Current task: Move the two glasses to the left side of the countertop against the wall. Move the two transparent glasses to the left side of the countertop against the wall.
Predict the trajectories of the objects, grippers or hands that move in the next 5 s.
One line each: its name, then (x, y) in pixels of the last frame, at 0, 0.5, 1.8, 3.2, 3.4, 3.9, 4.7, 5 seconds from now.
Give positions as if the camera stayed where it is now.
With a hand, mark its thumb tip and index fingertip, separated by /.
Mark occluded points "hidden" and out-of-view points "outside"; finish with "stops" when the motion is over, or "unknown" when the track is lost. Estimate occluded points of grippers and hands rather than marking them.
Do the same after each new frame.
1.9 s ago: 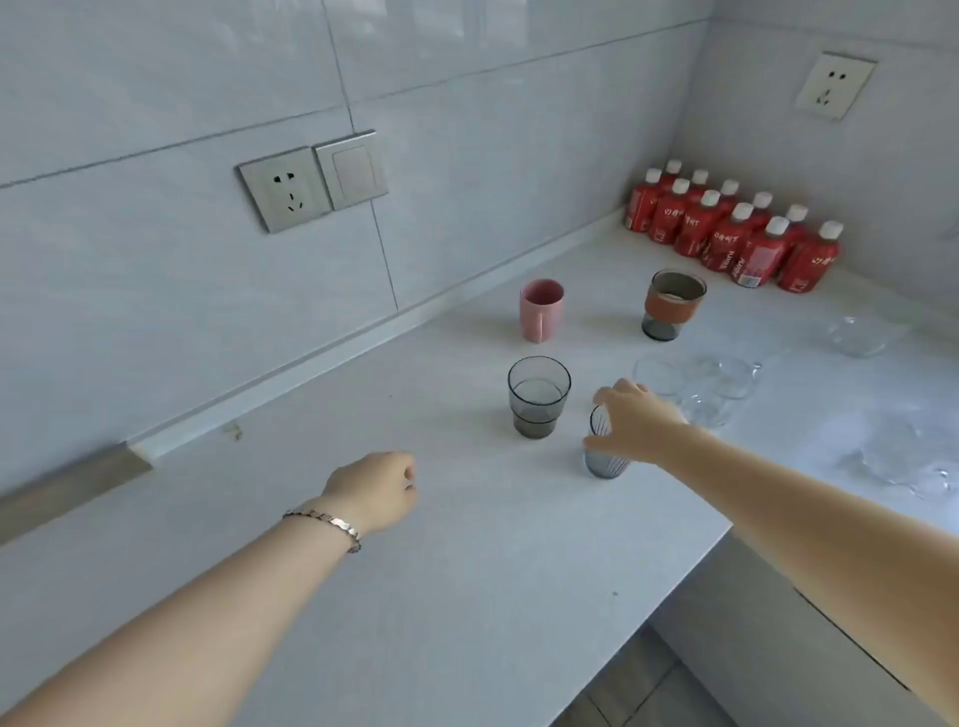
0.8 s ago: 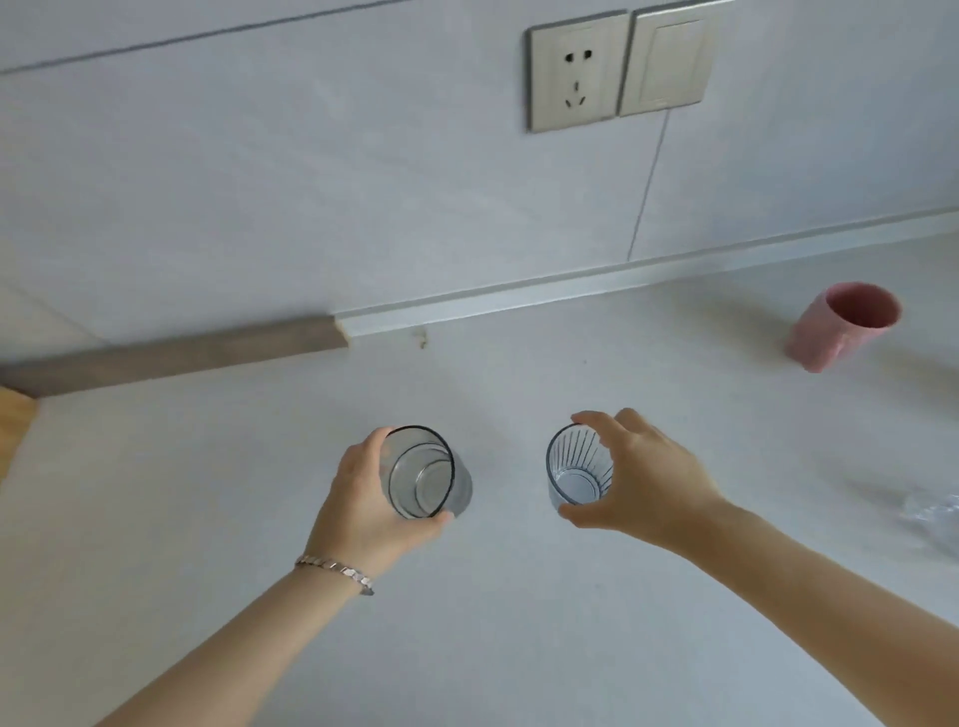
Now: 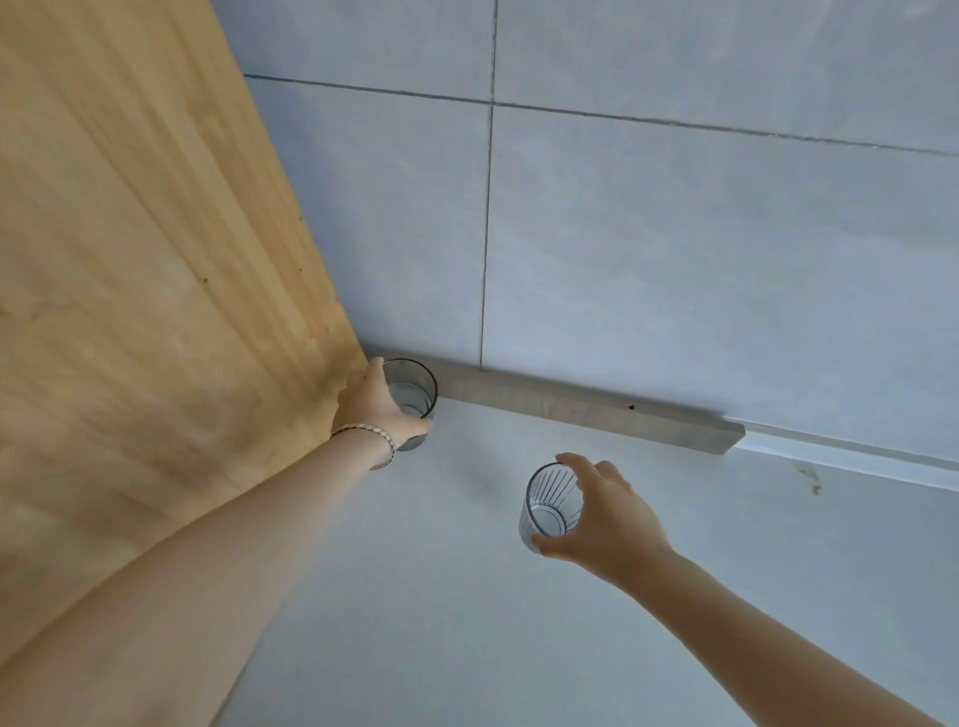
smoky gray glass tumbler: (408, 399) (401, 388) hidden hidden hidden (389, 383) stops
ribbed gray glass: (551, 505) (455, 409) hidden hidden hidden (436, 390) stops
clear glass mug: outside outside outside outside outside (617, 592) (516, 413) (512, 413)
clear glass mug: outside outside outside outside outside (801, 681) (593, 476) (572, 444)
left hand: (431, 421)/(385, 361) (415, 410)/(379, 345) outside outside outside (700, 657)/(643, 561) (547, 423)/(501, 387) (537, 431)/(516, 367)
right hand: (527, 536)/(550, 450) (439, 426)/(465, 374) outside outside outside outside/(824, 626) (604, 503)/(585, 429) (583, 476)/(588, 386)

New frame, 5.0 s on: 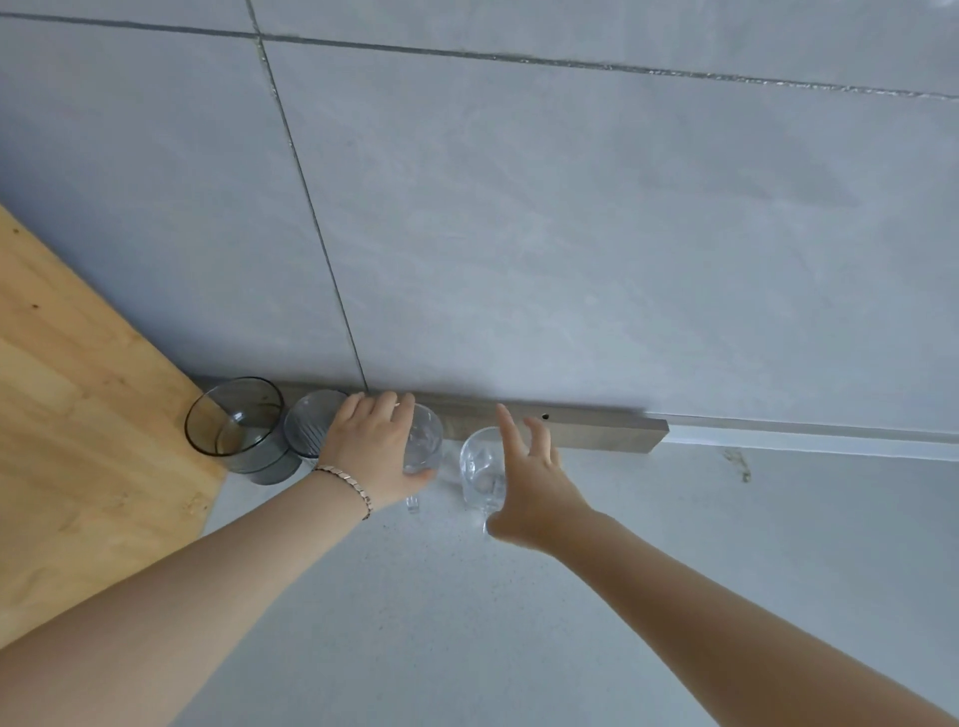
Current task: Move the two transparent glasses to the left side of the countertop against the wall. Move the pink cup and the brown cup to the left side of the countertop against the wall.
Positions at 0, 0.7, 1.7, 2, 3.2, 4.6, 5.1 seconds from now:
clear glass mug: (415, 439) (413, 441) hidden hidden hidden (401, 453) (401, 453)
clear glass mug: (485, 468) (481, 450) hidden hidden hidden (472, 453) (472, 453)
pink mug: outside outside outside outside outside (267, 720) (302, 654)
brown glass cup with orange band: outside outside outside outside outside (561, 485) (550, 453)
left hand: (437, 463)/(407, 387) (437, 470)/(404, 389) outside outside outside (315, 705)/(274, 592) (339, 657)/(296, 559)
right hand: (494, 513)/(491, 402) (475, 494)/(525, 418) outside outside outside (535, 510)/(564, 425) (509, 473)/(582, 419)

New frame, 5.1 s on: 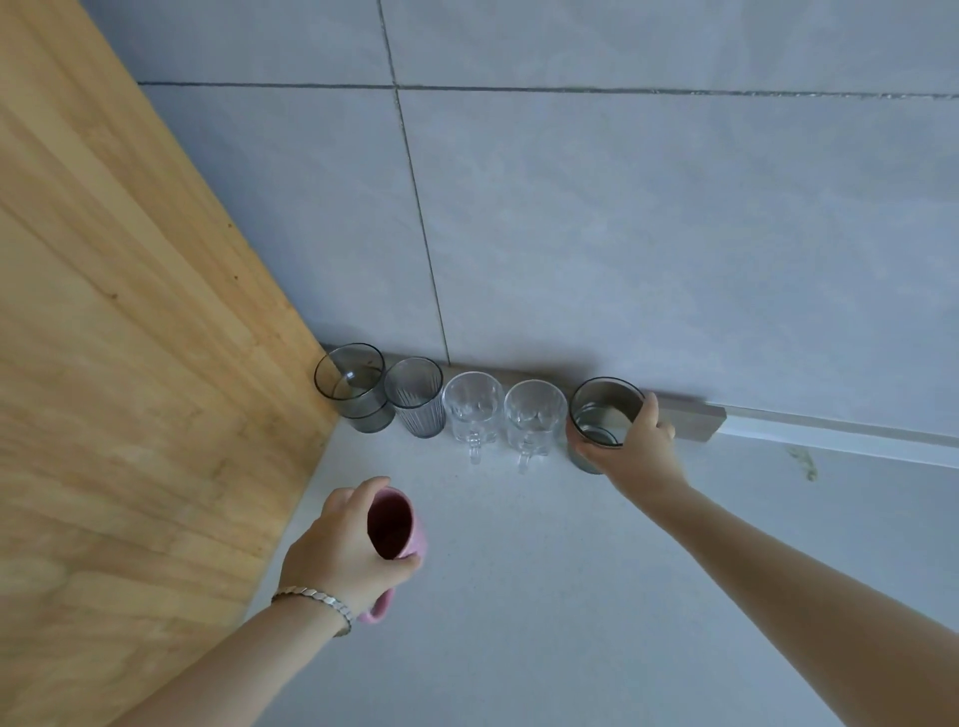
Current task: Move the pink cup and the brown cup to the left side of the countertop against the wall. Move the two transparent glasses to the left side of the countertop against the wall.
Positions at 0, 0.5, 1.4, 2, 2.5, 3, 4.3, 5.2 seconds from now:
pink mug: (393, 535) (349, 455) (325, 446) stops
clear glass mug: outside outside outside outside outside outside outside (411, 470)
clear glass mug: hidden hidden hidden hidden hidden hidden outside (522, 589)
left hand: (416, 554)/(389, 479) (359, 480)/(343, 437) (636, 708)/(631, 672) outside unknown
right hand: (563, 436)/(636, 398) (576, 557)/(564, 548) outside unknown

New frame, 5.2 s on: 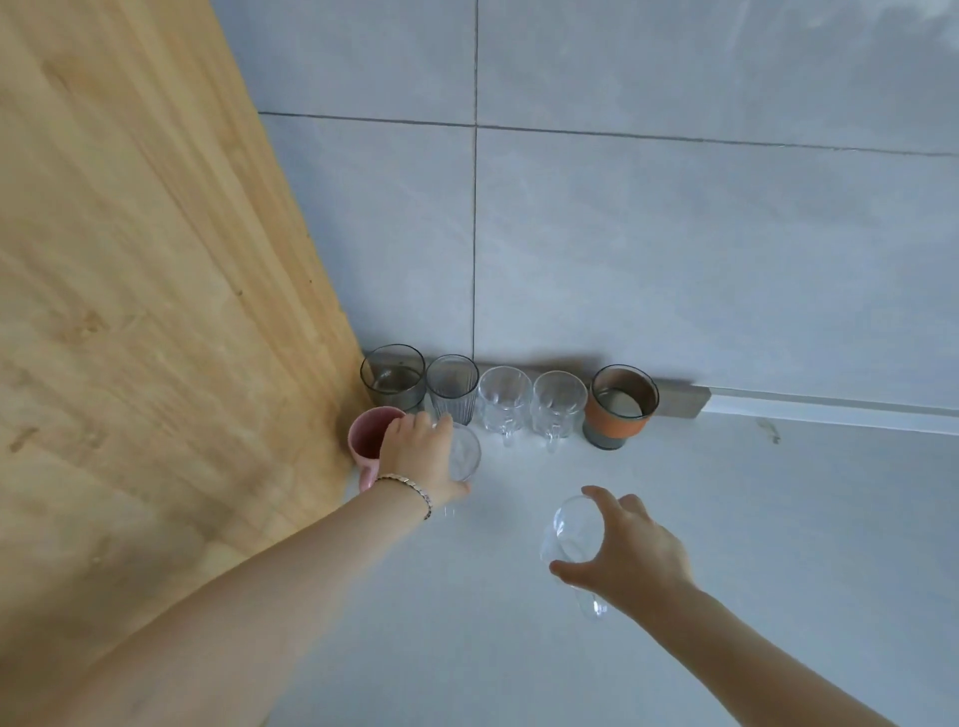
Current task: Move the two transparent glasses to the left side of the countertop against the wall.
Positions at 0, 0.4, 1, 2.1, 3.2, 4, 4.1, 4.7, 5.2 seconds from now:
clear glass mug: (456, 456) (450, 455) (441, 451) hidden hidden hidden hidden hidden (438, 449)
clear glass mug: (577, 540) (514, 484) (495, 457) hidden hidden hidden hidden hidden (484, 449)
left hand: (467, 487)/(443, 423) (463, 471)/(442, 412) (464, 463)/(436, 395) outside outside unknown
right hand: (547, 558)/(577, 481) (486, 495)/(522, 444) (488, 481)/(528, 432) unknown

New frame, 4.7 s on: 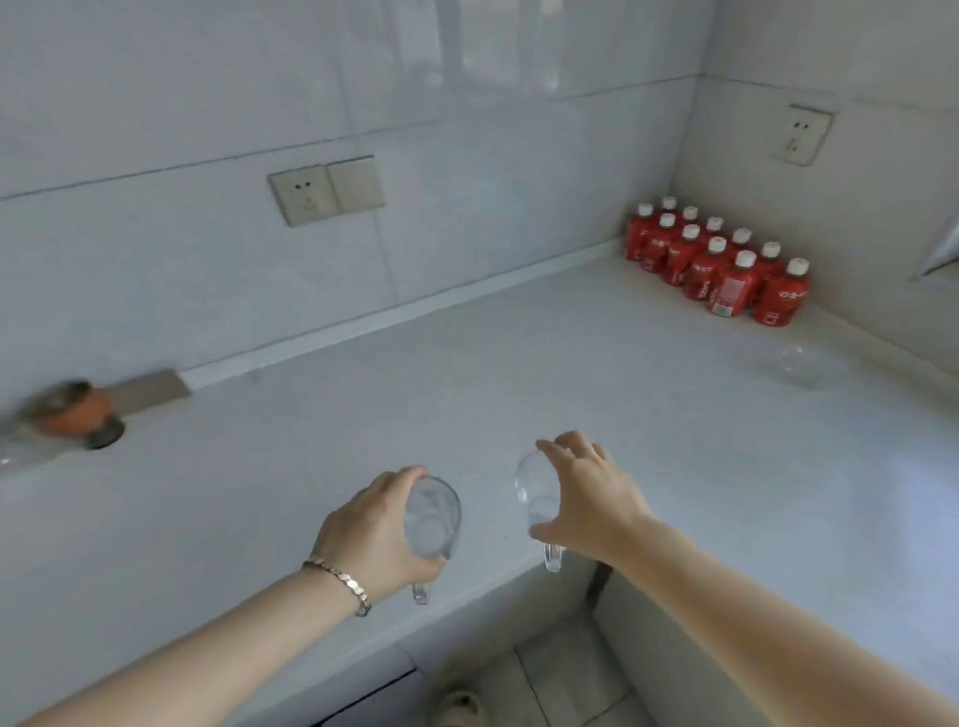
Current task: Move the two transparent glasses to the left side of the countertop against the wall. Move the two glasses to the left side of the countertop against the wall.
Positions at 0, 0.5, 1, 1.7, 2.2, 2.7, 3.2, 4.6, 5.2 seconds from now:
clear glass mug: (430, 522) outside outside (15, 488) outside hidden hidden hidden hidden
clear glass mug: (541, 492) (86, 522) outside (32, 463) (37, 457) (43, 463) stops
ribbed blue-gray glass: outside outside outside outside outside outside outside outside (896, 631)
left hand: (448, 556)/(430, 464) outside outside (7, 495)/outside (2, 490)/outside (209, 480)/(213, 484) (663, 575)/(660, 566) outside (938, 683)/(870, 558)
right hand: (526, 519)/(533, 427) (95, 557)/(102, 468) outside/(9, 457) (26, 486)/(47, 434) (18, 484)/(75, 428) (282, 501)/(297, 493) (844, 718)/(853, 692) outside outside

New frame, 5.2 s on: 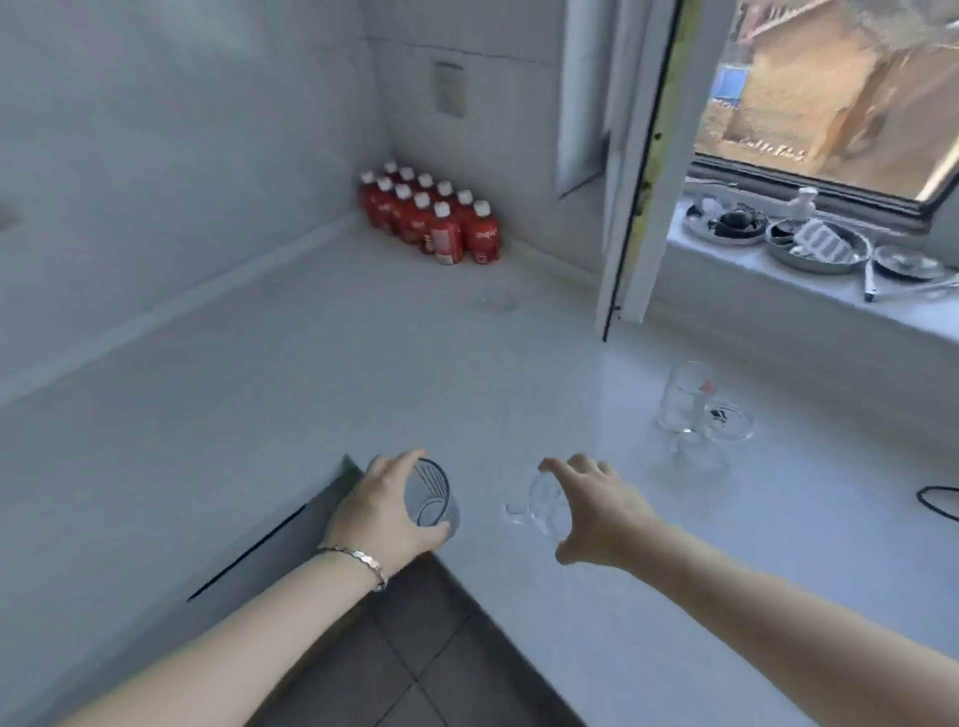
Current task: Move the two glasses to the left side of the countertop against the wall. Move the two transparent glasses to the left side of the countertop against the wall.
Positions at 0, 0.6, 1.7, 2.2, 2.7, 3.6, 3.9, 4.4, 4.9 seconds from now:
ribbed blue-gray glass: (432, 496) outside outside outside outside outside hidden hidden hidden
wide clear glass mug: (547, 505) outside outside outside outside outside hidden hidden hidden
left hand: (453, 525)/(427, 446) outside outside outside outside outside outside (144, 485)/(163, 483) (409, 411)/(421, 414)
right hand: (555, 551)/(538, 460) outside outside outside outside outside outside (282, 509)/(316, 487) (543, 481)/(567, 473)

